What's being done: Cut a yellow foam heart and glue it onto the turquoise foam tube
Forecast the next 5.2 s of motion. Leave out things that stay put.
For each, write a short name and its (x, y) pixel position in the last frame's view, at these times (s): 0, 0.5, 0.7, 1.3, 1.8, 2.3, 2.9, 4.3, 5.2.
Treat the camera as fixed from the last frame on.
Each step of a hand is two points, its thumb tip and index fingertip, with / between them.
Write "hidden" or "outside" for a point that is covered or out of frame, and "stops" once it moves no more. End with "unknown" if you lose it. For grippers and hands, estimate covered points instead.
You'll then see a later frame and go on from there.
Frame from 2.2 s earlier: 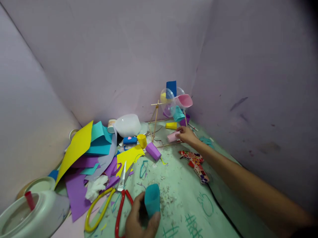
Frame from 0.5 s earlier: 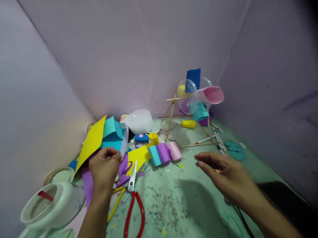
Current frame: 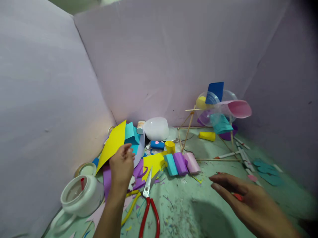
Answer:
clear round plastic lid: hidden hidden (153, 114) (155, 109) (153, 111) (151, 113) (152, 107) outside (202, 234)
scissors with red and yellow handles: (145, 194) (145, 194) (145, 194) (145, 194) (145, 194) (145, 194) (145, 194) (129, 181) (132, 181)
left hand: (131, 149)/(132, 145) (152, 178)/(160, 177) (152, 175)/(157, 175) (153, 174)/(157, 175) (153, 175)/(157, 175) (153, 175)/(157, 175) (152, 170)/(152, 168) (170, 199)/(171, 181) (180, 217)/(179, 222)
right hand: (210, 182)/(206, 178) (155, 131)/(154, 127) (156, 134)/(154, 130) (156, 133)/(154, 129) (156, 124)/(155, 121) (154, 125)/(152, 122) (163, 106)/(162, 107) outside (234, 232)/(227, 228)

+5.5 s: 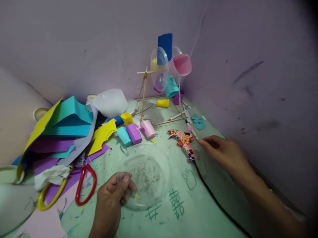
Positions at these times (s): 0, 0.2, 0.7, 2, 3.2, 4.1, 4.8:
clear round plastic lid: (144, 177) (144, 176) (142, 174) (146, 180) (146, 180) (170, 126) (140, 178)
floral hot glue gun: (184, 141) (184, 139) (187, 136) (180, 147) (185, 154) (235, 137) (176, 153)
small turquoise foam scrap: hidden hidden hidden (136, 182) hidden outside outside
left hand: (130, 175)/(130, 178) (130, 174)/(129, 177) (129, 175)/(128, 175) (127, 173)/(120, 173) (99, 212)/(103, 209) (159, 139)/(158, 140) (126, 172)/(121, 172)
right hand: (197, 142)/(198, 144) (183, 147)/(191, 150) (187, 148)/(187, 150) (190, 146)/(190, 164) (187, 152)/(181, 162) (239, 147)/(221, 151) (178, 168)/(178, 170)

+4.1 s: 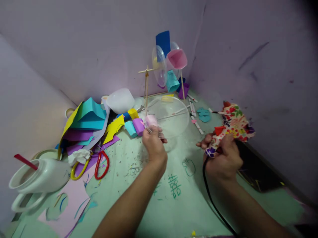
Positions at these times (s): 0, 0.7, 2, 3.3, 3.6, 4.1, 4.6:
clear round plastic lid: (167, 118) (141, 162) (142, 149) stops
floral hot glue gun: (233, 126) (173, 142) (172, 153) (168, 157) (167, 156) (166, 159) (166, 150)
left hand: (157, 129)/(156, 130) (129, 156)/(126, 156) (133, 161)/(130, 159) (134, 164)/(133, 158) (134, 164)/(134, 158) (134, 163)/(133, 157) (134, 163)/(134, 155)
right hand: (228, 133)/(212, 138) (172, 153)/(173, 156) (171, 166)/(170, 169) (170, 168)/(170, 173) (170, 167)/(166, 168) (172, 166)/(159, 156) (167, 158)/(168, 168)

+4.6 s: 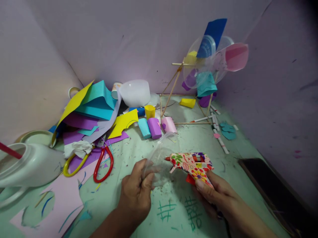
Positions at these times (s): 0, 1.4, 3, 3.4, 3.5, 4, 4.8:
clear round plastic lid: (160, 159) (160, 160) (160, 160) (156, 157) (174, 176) (170, 170) (158, 163)
floral hot glue gun: (193, 166) (193, 173) (192, 165) (246, 158) (237, 157) (207, 161) (198, 176)
left hand: (150, 173)/(152, 164) (150, 173)/(151, 163) (151, 174)/(153, 163) (137, 168)/(144, 162) (138, 176)/(151, 171) (141, 174)/(141, 154) (158, 175)/(156, 170)
right hand: (197, 178)/(194, 191) (198, 186)/(186, 172) (191, 176)/(194, 191) (250, 173)/(230, 165) (244, 166)/(222, 157) (208, 176)/(195, 171) (199, 192)/(188, 177)

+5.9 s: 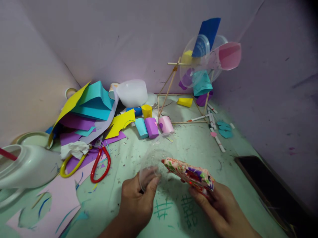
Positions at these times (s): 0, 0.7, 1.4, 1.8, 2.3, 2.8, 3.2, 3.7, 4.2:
clear round plastic lid: (157, 163) (157, 162) (158, 162) (158, 162) (158, 162) (158, 162) (160, 163) (157, 162) (162, 170)
floral hot glue gun: (192, 175) (194, 173) (192, 172) (192, 173) (191, 175) (189, 167) (192, 170) (191, 181) (190, 171)
left hand: (157, 178)/(158, 171) (155, 174)/(154, 168) (157, 175)/(157, 169) (158, 175)/(158, 170) (157, 176)/(158, 170) (156, 176)/(158, 169) (156, 179)/(160, 170) (150, 176)/(155, 177) (146, 184)/(157, 174)
right hand: (192, 190)/(182, 182) (195, 189)/(185, 176) (193, 188)/(182, 172) (193, 189)/(183, 178) (192, 188)/(181, 174) (189, 179)/(185, 185) (192, 186)/(183, 175) (189, 195)/(180, 177) (194, 185)/(182, 183)

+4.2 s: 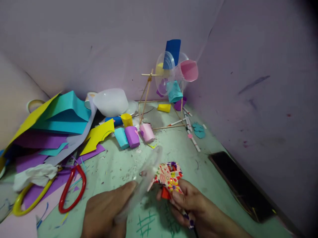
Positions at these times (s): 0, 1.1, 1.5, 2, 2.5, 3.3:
clear round plastic lid: (142, 182) (136, 179) (136, 177) (128, 169) (131, 172) (134, 178)
floral hot glue gun: (168, 178) (168, 183) (162, 196) (191, 159) (198, 155) (212, 154)
left hand: (125, 202)/(136, 188) (128, 198)/(135, 192) (131, 192)/(134, 187) (125, 179)/(124, 174) (126, 181)/(126, 176) (126, 185)/(126, 180)
right hand: (171, 193)/(161, 192) (168, 198)/(161, 186) (169, 207)/(158, 186) (189, 173)/(179, 175) (195, 165)/(185, 163) (197, 167)/(199, 156)

